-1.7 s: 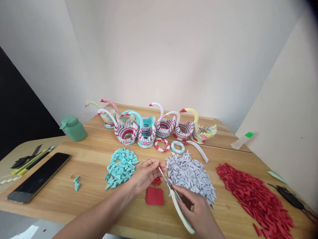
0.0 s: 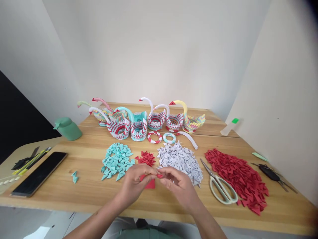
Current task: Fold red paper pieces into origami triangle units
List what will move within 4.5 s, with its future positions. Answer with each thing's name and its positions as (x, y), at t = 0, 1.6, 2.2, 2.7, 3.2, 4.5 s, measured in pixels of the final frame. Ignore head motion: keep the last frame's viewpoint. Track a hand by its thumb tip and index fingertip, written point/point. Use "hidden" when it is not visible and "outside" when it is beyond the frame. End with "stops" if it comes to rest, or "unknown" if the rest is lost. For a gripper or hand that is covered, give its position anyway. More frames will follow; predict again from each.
green bottle: (71, 131) (69, 132) (70, 130) (118, 179) (151, 185) (148, 209)
green bottle lid with strap: (63, 123) (61, 123) (60, 122) (113, 163) (153, 176) (154, 202)
left hand: (156, 175)/(158, 176) (76, 130)/(55, 128) (79, 129)/(62, 127) (124, 187)/(121, 169) (161, 198)/(152, 170) unknown

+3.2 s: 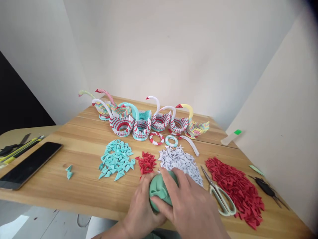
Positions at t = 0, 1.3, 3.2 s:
green bottle: (158, 193) (159, 225) (169, 193)
green bottle lid with strap: (164, 186) (175, 223) (188, 177)
right hand: (152, 196)/(161, 170) outside/(164, 234) (194, 203)/(179, 197)

